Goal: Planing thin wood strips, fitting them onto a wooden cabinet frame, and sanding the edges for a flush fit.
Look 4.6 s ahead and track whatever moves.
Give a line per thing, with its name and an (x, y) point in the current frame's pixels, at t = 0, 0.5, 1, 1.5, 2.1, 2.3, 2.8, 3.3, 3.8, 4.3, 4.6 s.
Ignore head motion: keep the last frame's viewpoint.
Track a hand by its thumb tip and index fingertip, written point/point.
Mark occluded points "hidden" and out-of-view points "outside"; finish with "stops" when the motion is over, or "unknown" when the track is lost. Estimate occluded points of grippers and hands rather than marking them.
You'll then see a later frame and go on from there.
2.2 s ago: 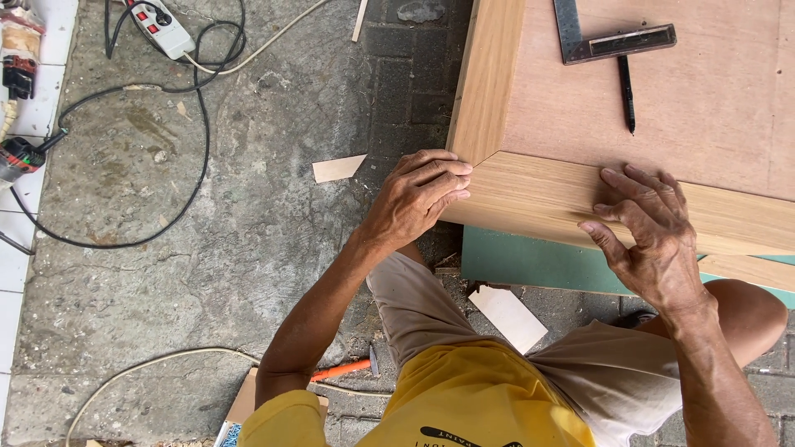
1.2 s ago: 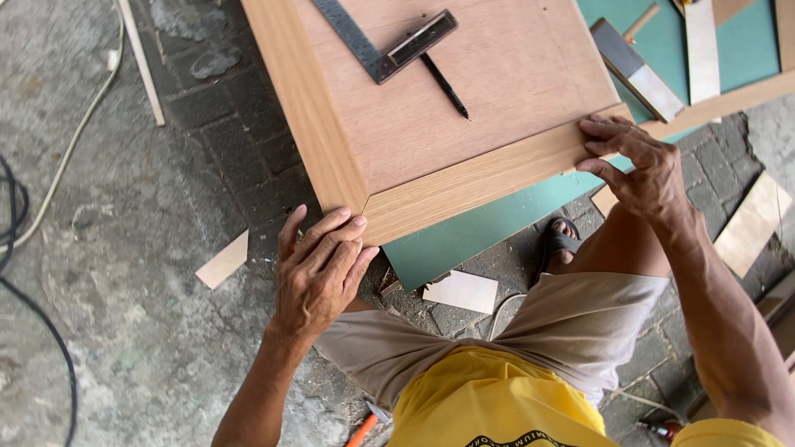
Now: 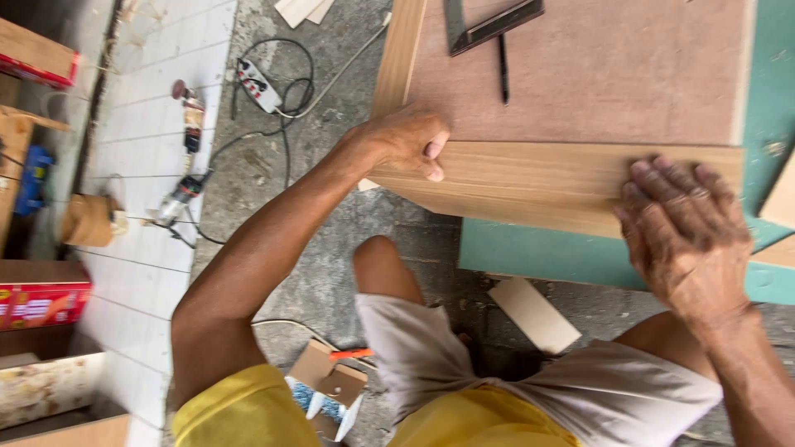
thin wood-grain strip with mitered end: (571, 170) (540, 167) (520, 169) (510, 172) (468, 155) (463, 152) (467, 162) (461, 156) (446, 144) (405, 132) (415, 139)
left hand: (436, 180)/(423, 159) (441, 180)/(424, 163) (429, 189)/(475, 154) (420, 179)/(494, 164) (372, 157)/(404, 131) (329, 137)/(370, 122) (348, 135)/(368, 126) (350, 139)/(370, 128) (350, 144)/(372, 126) (366, 109)/(389, 94) (396, 12)/(402, 6)
right hand: (619, 203)/(624, 189) (674, 210)/(666, 193) (649, 192)/(707, 159) (653, 181)/(678, 165) (401, 159)/(487, 171) (394, 158)/(488, 163) (399, 164)/(488, 170) (397, 162)/(482, 166) (374, 158)/(421, 158) (343, 159)/(385, 121) (348, 163)/(386, 120)

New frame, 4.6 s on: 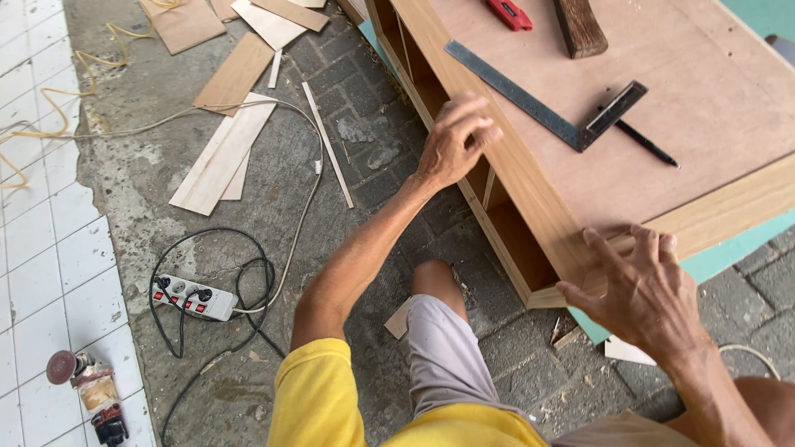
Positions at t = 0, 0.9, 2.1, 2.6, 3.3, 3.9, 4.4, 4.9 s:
thin wood-grain strip with mitered end: (708, 221) (764, 194) (747, 203) (742, 206) (747, 206) (744, 207) (749, 209) (726, 210)
left hand: (496, 135)/(491, 130) (466, 79)/(441, 52) (551, 295)/(587, 280) (559, 296)/(584, 287) (563, 314)/(582, 294) (590, 299)/(586, 289) (592, 305)/(597, 286) (578, 316)/(589, 283)
right hand: (561, 297)/(587, 229) (565, 287)/(599, 229) (618, 323)/(587, 296) (612, 324)/(583, 295) (608, 292)/(612, 238) (617, 286)/(620, 237) (638, 281)/(625, 222) (661, 268)/(625, 210)

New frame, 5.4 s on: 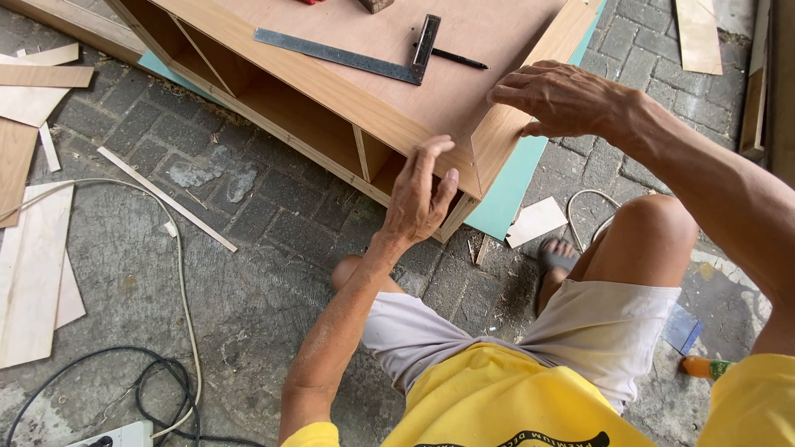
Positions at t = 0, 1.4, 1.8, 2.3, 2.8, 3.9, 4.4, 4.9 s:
thin wood-grain strip with mitered end: (532, 82) (612, 139) (602, 141) (602, 145) (544, 164) (541, 140) (544, 144) (529, 150)
wooden sanding block with dark red sandpaper: hidden (605, 45) (605, 45) (605, 45) (605, 45) (605, 45) (628, 17) (609, 203)
left hand: (455, 172)/(451, 144) (604, 178)/(594, 171) (599, 158)/(587, 158) (600, 162)/(587, 160) (517, 228)/(508, 210) (530, 165)/(534, 154) (530, 166)/(531, 156) (523, 201)/(516, 182)
right hand: (522, 140)/(491, 97) (635, 278)/(661, 267) (640, 276)/(666, 268) (640, 272)/(665, 263) (645, 196)/(659, 188) (538, 77)/(542, 68) (561, 68)/(565, 59) (612, 224)/(596, 225)

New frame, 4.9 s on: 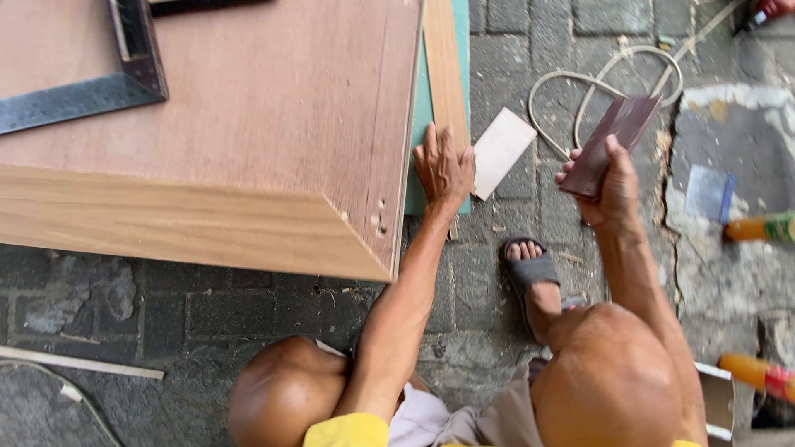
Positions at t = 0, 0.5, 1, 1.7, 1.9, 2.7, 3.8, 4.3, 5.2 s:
thin wood-grain strip with mitered end: (445, 75) (457, 101) (463, 125) (470, 131) (473, 132) (473, 131) (473, 129) (473, 126) (473, 121)
wooden sanding block with dark red sandpaper: (610, 147) (522, 242) (513, 220) (501, 197) (506, 197) (505, 188) (503, 172) (506, 185) (506, 175)
left hand: (469, 150)/(448, 127) (475, 181)/(460, 147) (463, 200)/(461, 154) (471, 210)/(466, 155) stops
right hand: (606, 138)/(580, 145) (538, 234)/(504, 241) (512, 226)/(487, 227) (505, 206)/(489, 195) (509, 206)/(490, 200) (505, 203)/(488, 189) (504, 198)/(489, 180) (502, 204)/(487, 185) (502, 192)/(486, 173)

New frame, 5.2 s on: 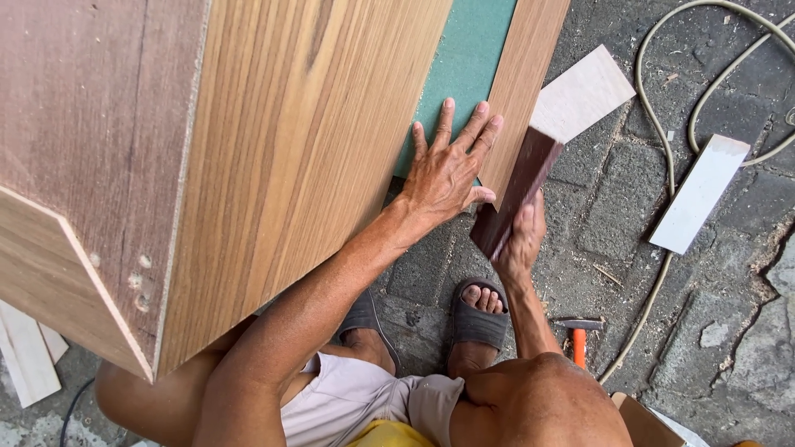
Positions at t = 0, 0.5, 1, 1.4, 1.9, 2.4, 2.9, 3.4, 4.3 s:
thin wood-grain strip with mitered end: (524, 77) (522, 84) (528, 73) (527, 79) (529, 75) (525, 81) (528, 69) (525, 77) (562, 68)
wooden sanding block with dark red sandpaper: (517, 192) (519, 178) (516, 204) (519, 185) (517, 198) (521, 174) (513, 207) (521, 196) (528, 161)
left hand: (490, 204)/(497, 121) (490, 203)/(497, 121) (491, 204)/(497, 121) (492, 203)/(498, 122) (491, 203)/(499, 120) (492, 202)/(499, 120) (490, 203)/(498, 121) (499, 167)/(496, 128) (485, 158)/(490, 135)
right hand: (527, 195)/(521, 158) (532, 205)/(525, 177) (524, 214)/(517, 178) (532, 199)/(524, 163) (529, 214)/(522, 178) (532, 207)/(526, 168) (520, 213)/(518, 175) (539, 216)/(531, 174) (551, 173)/(537, 136)

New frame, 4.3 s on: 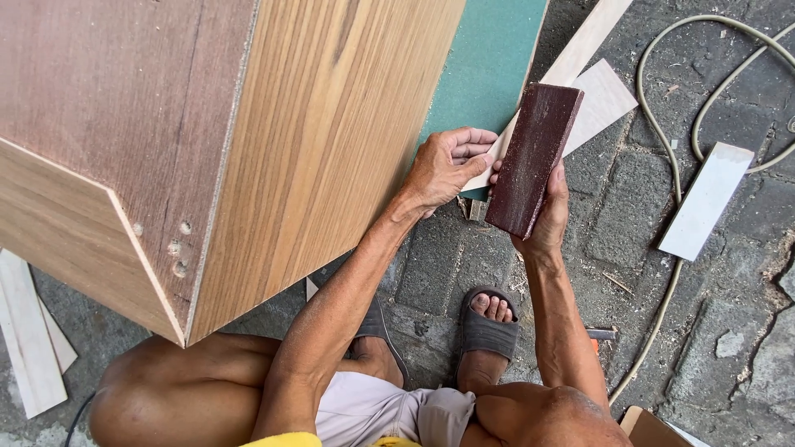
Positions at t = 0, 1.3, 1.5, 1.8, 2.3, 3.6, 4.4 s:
thin wood-grain strip with mitered end: (565, 68) (538, 106) (525, 114) (498, 118) (554, 127) (607, 128) (641, 127)
wooden sanding block with dark red sandpaper: (534, 160) (571, 174) (553, 192) (561, 239) (528, 263) (558, 256) (565, 262)
left hand: (492, 157)/(496, 135) (503, 192)/(513, 214) (479, 193)/(491, 226) (474, 196)/(477, 220) (513, 194)/(503, 220) (541, 198)/(525, 218) (550, 212)/(536, 237)
right hand: (557, 170)/(543, 137) (595, 211)/(559, 166) (578, 226)/(553, 176) (593, 242)/(561, 216) (547, 269)/(536, 231) (566, 269)/(555, 228) (593, 231)/(585, 190)

